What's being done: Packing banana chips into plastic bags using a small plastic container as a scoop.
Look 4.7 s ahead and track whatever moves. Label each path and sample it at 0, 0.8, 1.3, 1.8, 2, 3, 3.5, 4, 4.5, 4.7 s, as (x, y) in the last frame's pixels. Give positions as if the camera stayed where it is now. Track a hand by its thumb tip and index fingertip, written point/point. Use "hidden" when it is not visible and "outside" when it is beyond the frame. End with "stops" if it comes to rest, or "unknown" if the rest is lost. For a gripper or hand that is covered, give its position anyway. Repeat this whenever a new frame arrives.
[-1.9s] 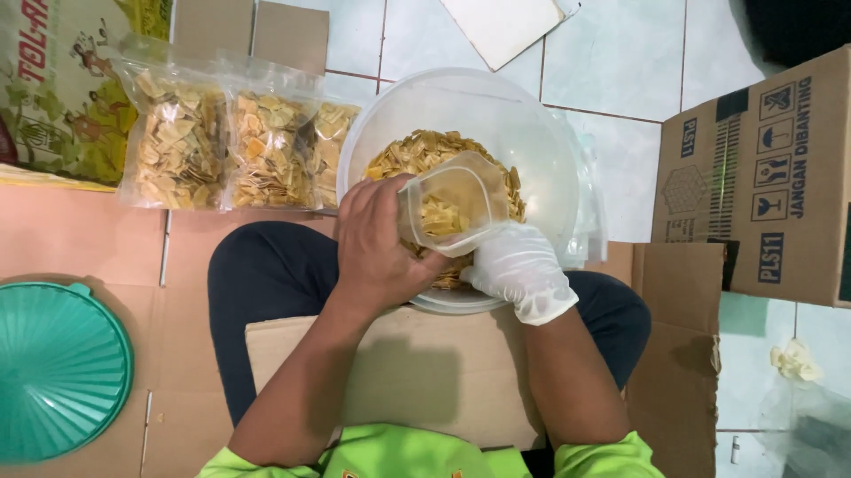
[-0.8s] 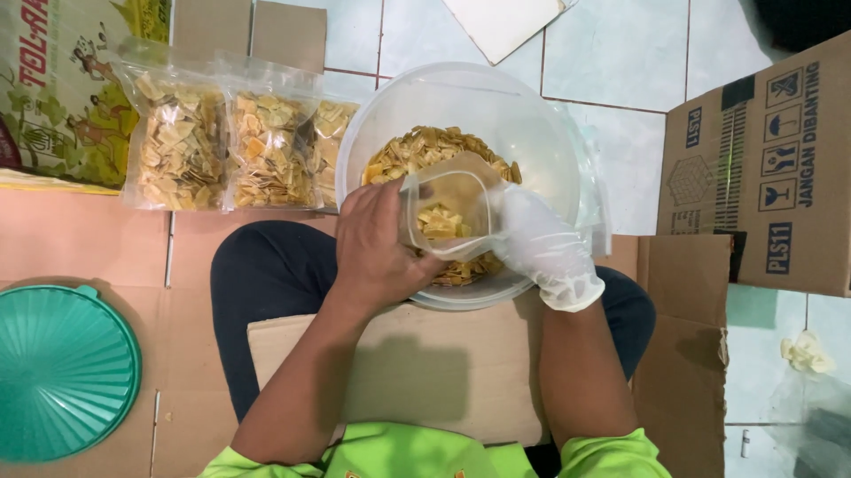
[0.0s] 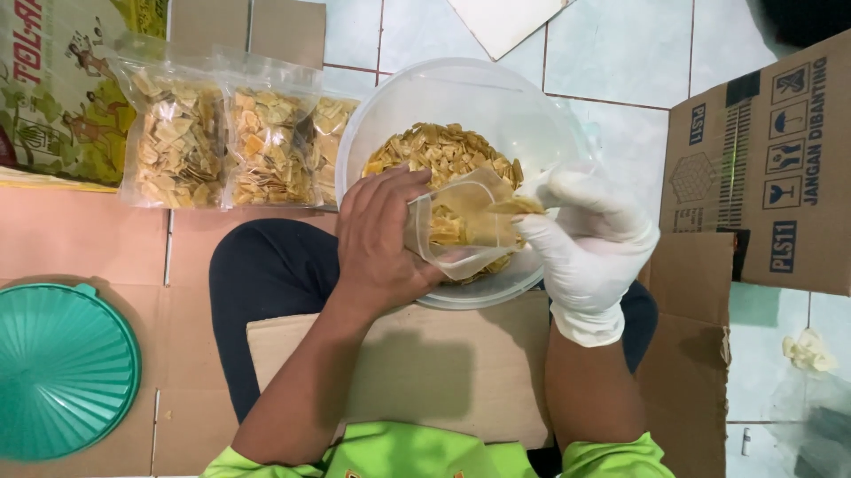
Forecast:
open clear plastic zip pouch: (463, 223) (456, 219) (451, 208) (450, 210) (449, 211) (456, 211) stops
pinch of banana chips: hidden hidden hidden hidden hidden hidden hidden hidden (533, 174) (553, 176)
left hand: (475, 255)/(427, 196) (472, 253)/(422, 187) (457, 240)/(408, 178) (456, 239)/(411, 177) (458, 240)/(409, 177) (460, 243)/(414, 180) (462, 241)/(413, 180) (468, 247)/(416, 179) (472, 246)/(424, 188) (476, 252)/(425, 185)
right hand: (518, 222)/(561, 179) (445, 238)/(456, 217) (477, 263)/(465, 243) (461, 236)/(460, 228) (471, 215)/(460, 206) (491, 191)/(491, 160) (475, 264)/(470, 242) (479, 241)/(469, 234) (510, 185)/(535, 148) (531, 184)/(579, 158)

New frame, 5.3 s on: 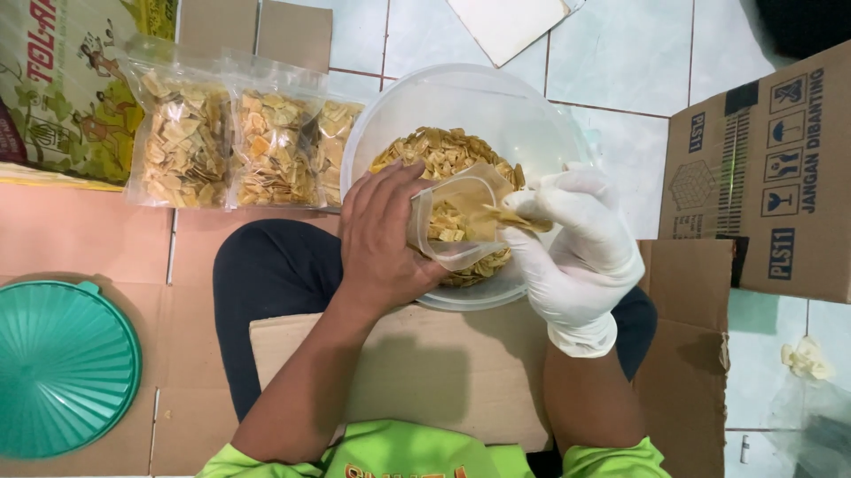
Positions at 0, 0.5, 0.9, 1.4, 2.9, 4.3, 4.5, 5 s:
left hand: (478, 251)/(430, 186) (475, 250)/(429, 186) (461, 242)/(416, 185) (465, 245)/(416, 178) (465, 248)/(422, 183) (469, 249)/(415, 174) (466, 251)/(418, 180) (468, 250)/(423, 182)
right hand: (493, 229)/(526, 204) (509, 180)/(506, 153) (477, 271)/(480, 250) (478, 270)/(480, 249) (519, 210)/(550, 172) (473, 253)/(472, 244) (473, 220)/(464, 217) (525, 203)/(547, 187)

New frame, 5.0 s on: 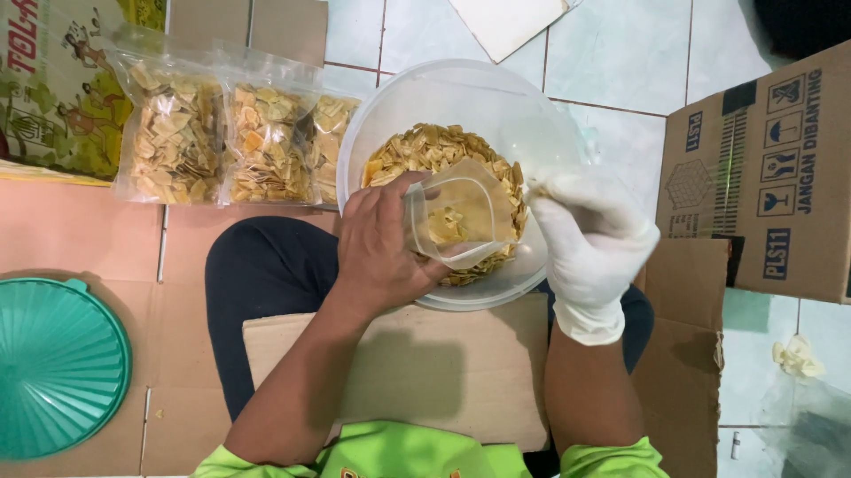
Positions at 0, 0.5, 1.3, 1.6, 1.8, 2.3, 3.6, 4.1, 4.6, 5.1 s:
open clear plastic zip pouch: (459, 214) (458, 216) (451, 209) (454, 207) (453, 200) (453, 199) (461, 209) (446, 198) stops
left hand: (467, 250)/(421, 180) (465, 251)/(421, 180) (467, 246)/(418, 167) (457, 246)/(406, 160) (460, 237)/(412, 173) (456, 233)/(424, 178) (459, 240)/(411, 188) (452, 230)/(406, 174) stops
right hand: (526, 202)/(549, 187) (509, 230)/(517, 221) (469, 264)/(475, 250) (482, 260)/(485, 243) (483, 262)/(494, 244) (469, 257)/(474, 249) (522, 185)/(532, 160) (471, 275)/(476, 256) (467, 268)/(480, 257) (469, 272)/(482, 261)

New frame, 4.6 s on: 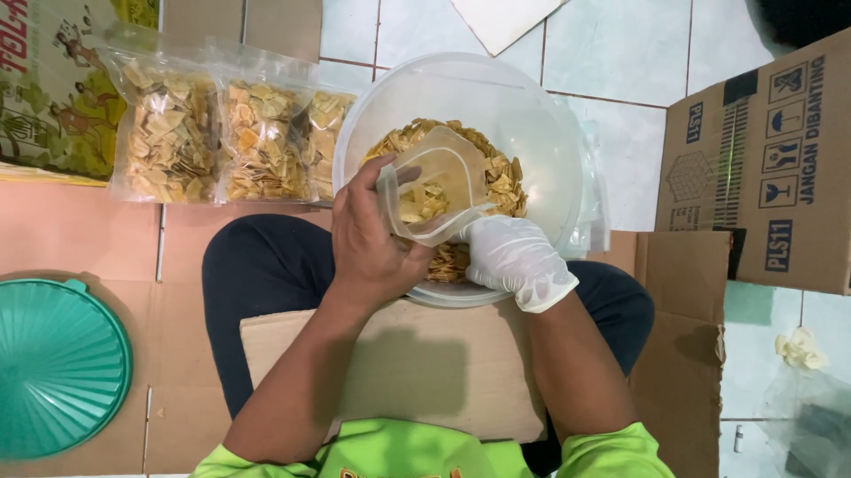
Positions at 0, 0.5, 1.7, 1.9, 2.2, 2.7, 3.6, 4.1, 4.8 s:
open clear plastic zip pouch: (435, 187) (437, 187) (455, 201) (450, 200) (449, 199) (450, 201) (450, 202) (445, 197) (444, 193)
left hand: (447, 222)/(391, 160) (451, 223)/(394, 163) (458, 234)/(416, 182) (456, 232)/(413, 182) (450, 228)/(410, 178) (456, 233)/(411, 181) (456, 234)/(417, 184) (450, 229)/(407, 178) (450, 226)/(404, 174)
right hand: (464, 262)/(477, 252) (466, 266)/(480, 256) (512, 179)/(501, 150) (473, 248)/(480, 237) (468, 269)/(474, 255) (480, 240)/(481, 235) (486, 220)/(485, 213) (477, 225)/(463, 196) (479, 249)/(482, 241)

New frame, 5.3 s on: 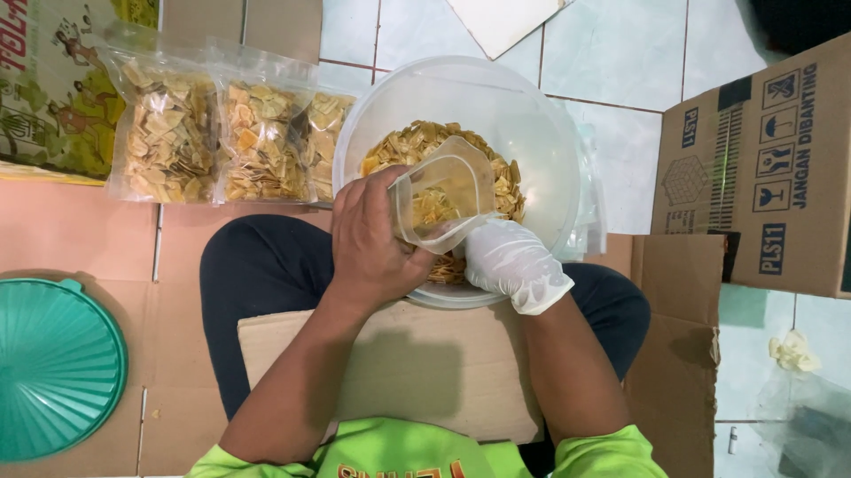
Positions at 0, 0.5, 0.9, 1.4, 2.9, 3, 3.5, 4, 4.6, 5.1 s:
open clear plastic zip pouch: (443, 195) (443, 197) (454, 207) (456, 205) (455, 215) (455, 217) (438, 195) (446, 198) (445, 197) (432, 198)
left hand: (448, 226)/(401, 173) (451, 230)/(404, 178) (458, 238)/(416, 183) (457, 235)/(416, 183) (457, 243)/(419, 183) (459, 245)/(422, 185) (447, 228)/(404, 174) (447, 227)/(408, 169) (443, 223)/(407, 168) (441, 226)/(396, 167)
right hand: (469, 265)/(471, 254) (478, 239)/(473, 225) (511, 203)/(549, 168) (518, 179)/(529, 152) (511, 204)/(553, 173) (499, 208)/(528, 169) (456, 221)/(448, 211) (432, 212)/(420, 198) (447, 214)/(434, 198) (478, 209)/(469, 199)

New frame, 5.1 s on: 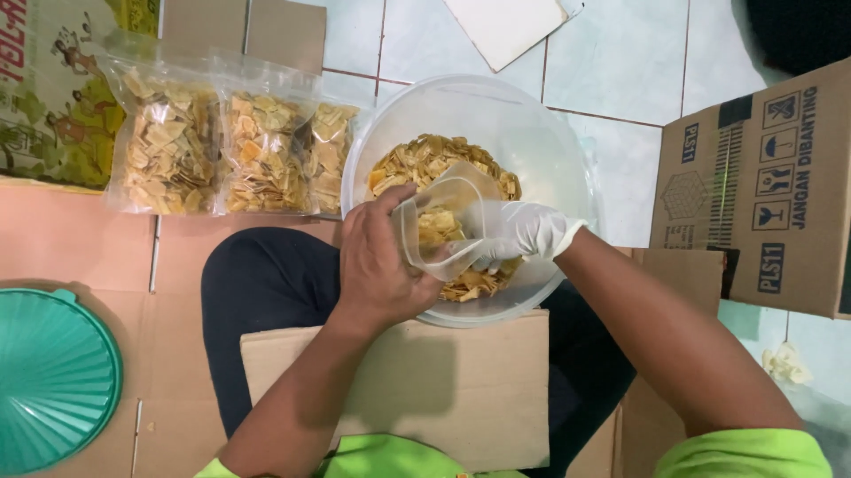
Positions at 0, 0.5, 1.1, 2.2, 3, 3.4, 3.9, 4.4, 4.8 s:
open clear plastic zip pouch: (445, 222) (455, 207) (456, 237) (454, 236) (453, 226) stops
left hand: (453, 249)/(410, 190) (463, 246)/(409, 181) (472, 261)/(416, 211) (468, 261)/(419, 213) (469, 261)/(417, 196) (470, 263)/(420, 198) (466, 263)/(416, 198) (464, 259)/(415, 200) (471, 257)/(418, 196)
right hand: (481, 220)/(472, 209) (483, 217)/(475, 209) (490, 217)/(483, 211) (509, 181)/(525, 157) (465, 273)/(463, 252) (465, 235)/(461, 221) (507, 194)/(534, 163) (519, 187)/(518, 163) (471, 274)/(464, 259)

